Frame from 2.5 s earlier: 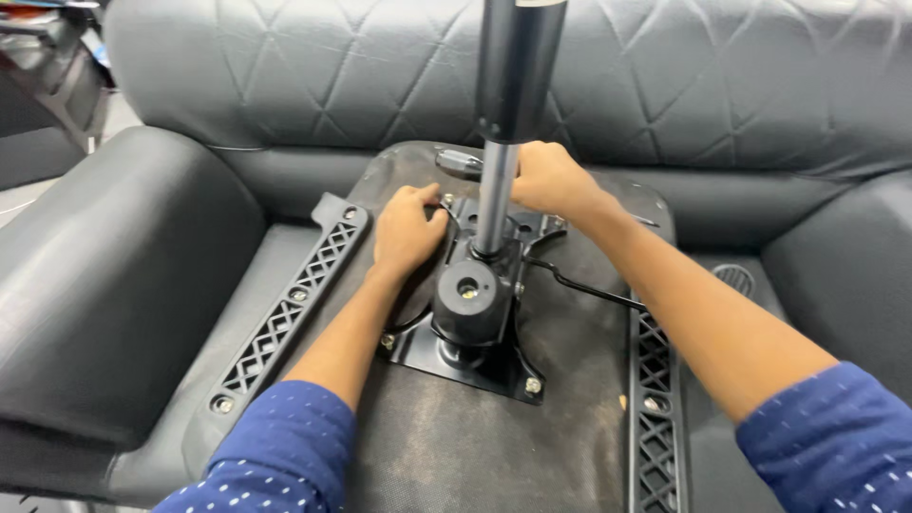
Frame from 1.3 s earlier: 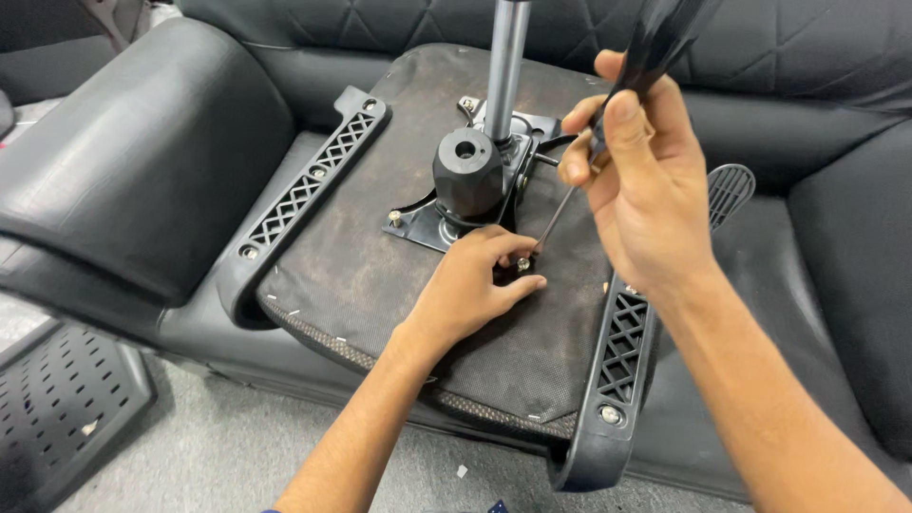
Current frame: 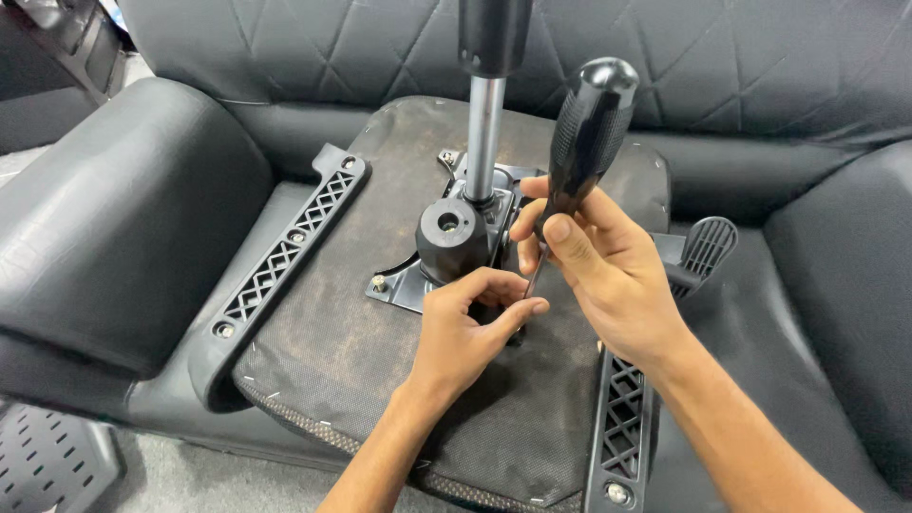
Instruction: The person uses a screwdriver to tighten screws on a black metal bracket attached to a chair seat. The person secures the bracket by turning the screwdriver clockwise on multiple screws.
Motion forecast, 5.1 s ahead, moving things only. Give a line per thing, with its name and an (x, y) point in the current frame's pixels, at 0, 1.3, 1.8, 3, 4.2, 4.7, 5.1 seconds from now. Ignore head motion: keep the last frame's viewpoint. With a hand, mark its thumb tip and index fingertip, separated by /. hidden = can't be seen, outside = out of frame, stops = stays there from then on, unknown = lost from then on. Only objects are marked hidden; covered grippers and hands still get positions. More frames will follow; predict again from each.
black-handled screwdriver: (573, 174) (565, 196) (568, 195) stops
left hand: (543, 306)/(528, 291) (544, 265)/(544, 223) (551, 272)/(538, 227) (555, 266)/(563, 229) (555, 261)/(563, 222) (550, 259)/(557, 210) (549, 257)/(552, 207)
right hand: (561, 227)/(527, 191) (569, 225)/(561, 167) (584, 221)/(577, 148) (592, 211)/(604, 101) (605, 195)/(608, 116) (602, 190)/(598, 114) (590, 196)/(593, 117)

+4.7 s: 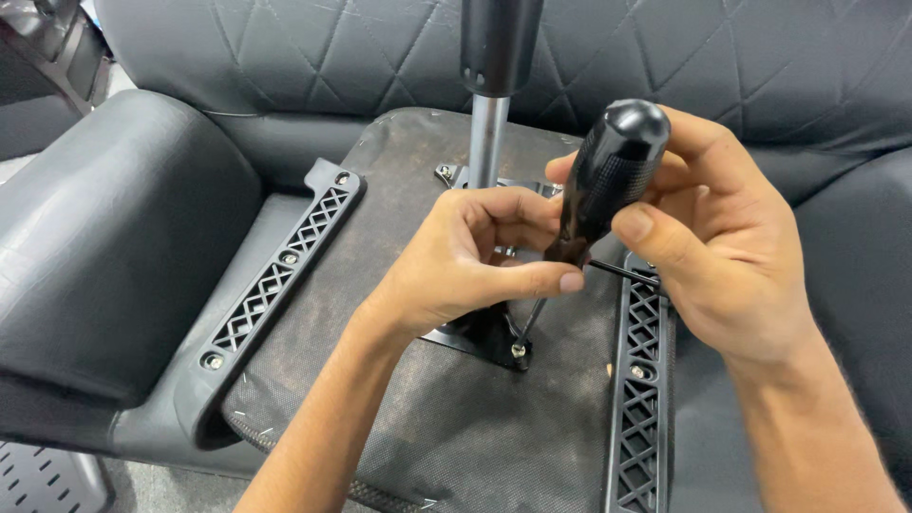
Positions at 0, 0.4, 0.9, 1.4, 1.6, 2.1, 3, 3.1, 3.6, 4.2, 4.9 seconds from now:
right hand: (632, 219)/(624, 131) (617, 226)/(618, 135) (617, 213)/(616, 114) (642, 212)/(623, 119) (622, 209)/(619, 119) (652, 211)/(624, 122) (627, 203)/(613, 120) (636, 211)/(621, 122) (638, 196)/(616, 137) (641, 200)/(626, 116) (639, 199)/(654, 103)

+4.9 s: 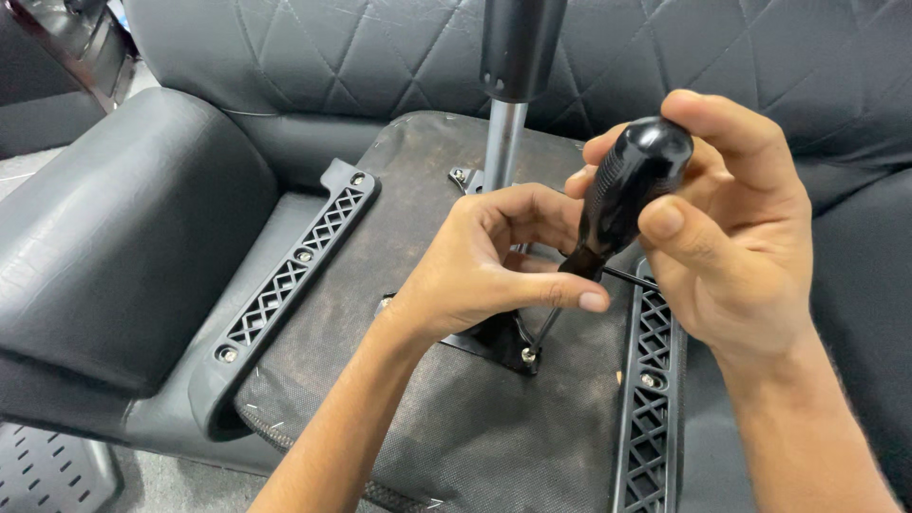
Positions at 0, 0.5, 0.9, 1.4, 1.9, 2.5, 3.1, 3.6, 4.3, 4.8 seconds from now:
left hand: (590, 299)/(588, 233) (586, 299)/(587, 245) (586, 300)/(588, 245) (591, 300)/(585, 253) (581, 297)/(578, 251) (586, 290)/(590, 244) (590, 291)/(595, 242) (587, 298)/(591, 240) (592, 285)/(584, 255) (587, 293)/(591, 243)
right hand: (656, 206)/(673, 112) (671, 202)/(672, 116) (686, 192)/(675, 113) (671, 205)/(669, 117) (635, 216)/(662, 113) (635, 208)/(655, 101) (661, 196)/(667, 93) (660, 197)/(661, 100) (683, 196)/(677, 95) (668, 189)/(662, 103)

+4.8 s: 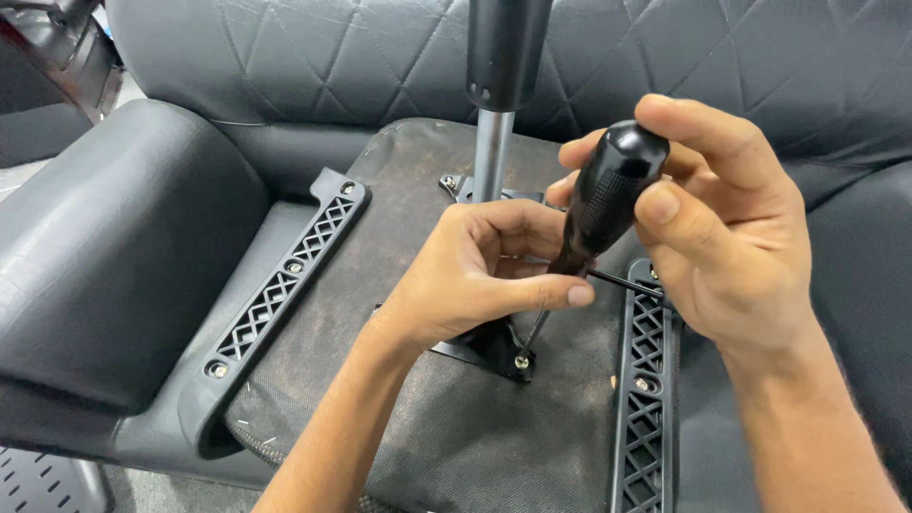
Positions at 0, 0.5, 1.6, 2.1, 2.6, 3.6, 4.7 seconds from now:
right hand: (656, 196)/(649, 109) (657, 198)/(648, 120) (663, 198)/(660, 111) (657, 192)/(653, 106) (652, 192)/(646, 104) (661, 186)/(664, 92) (649, 189)/(646, 109)

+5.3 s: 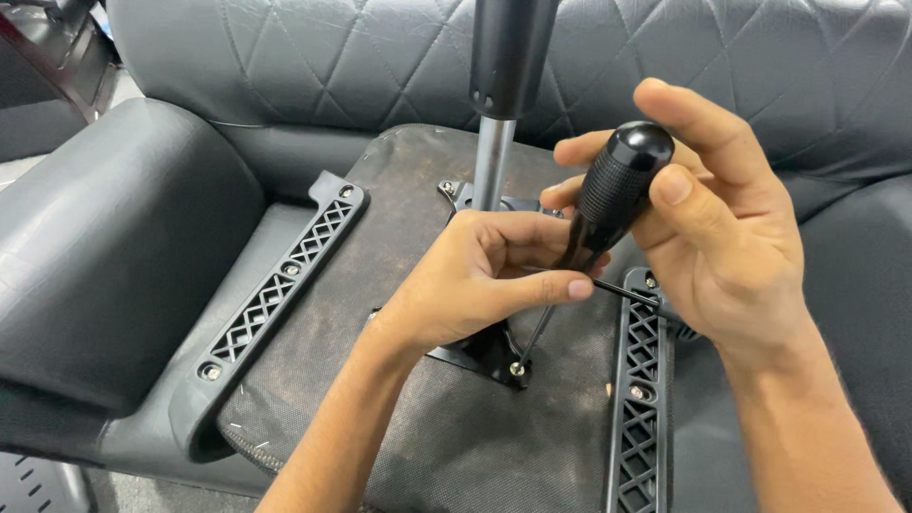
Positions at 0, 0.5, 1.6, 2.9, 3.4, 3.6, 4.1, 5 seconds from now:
left hand: (582, 289)/(598, 244) (584, 302)/(591, 250) (581, 287)/(597, 242) (587, 313)/(593, 248) (585, 299)/(591, 241) (582, 300)/(586, 231) (576, 284)/(578, 243) (569, 288)/(558, 235)
right hand: (681, 192)/(661, 113) (666, 197)/(650, 122) (677, 181)/(657, 113) (645, 192)/(648, 124) (642, 198)/(640, 125) (635, 196)/(631, 126) (643, 192)/(634, 131) (645, 194)/(633, 132)

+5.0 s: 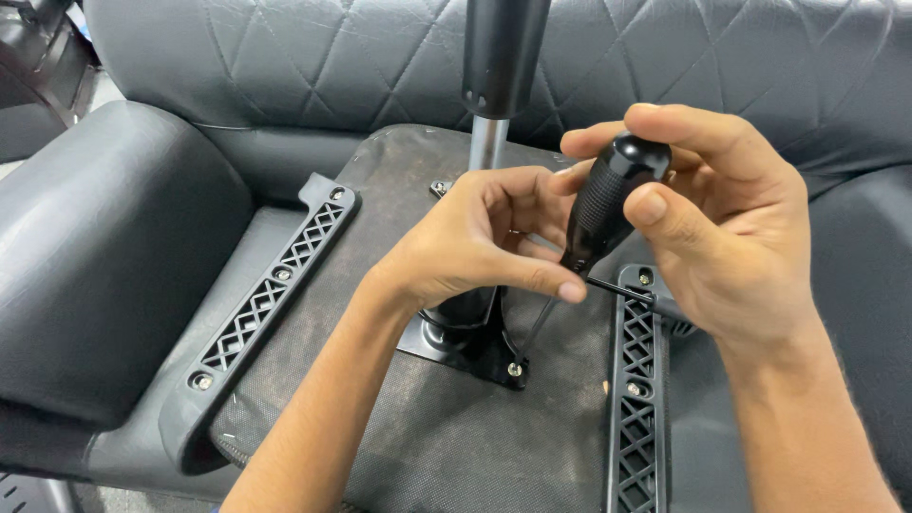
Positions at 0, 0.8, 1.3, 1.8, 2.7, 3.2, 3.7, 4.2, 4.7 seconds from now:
left hand: (575, 291)/(563, 237) (574, 287)/(585, 237) (576, 292)/(580, 239) (576, 296)/(591, 243) (577, 294)/(588, 241) (573, 296)/(588, 231) (584, 295)/(591, 241) (576, 295)/(587, 245) (577, 290)/(591, 238)
right hand: (654, 197)/(641, 134) (680, 183)/(655, 120) (659, 183)/(642, 129) (678, 184)/(654, 117) (655, 190)/(650, 134) (672, 188)/(645, 127) (656, 196)/(652, 128) (670, 203)/(653, 137) (656, 199)/(659, 134)

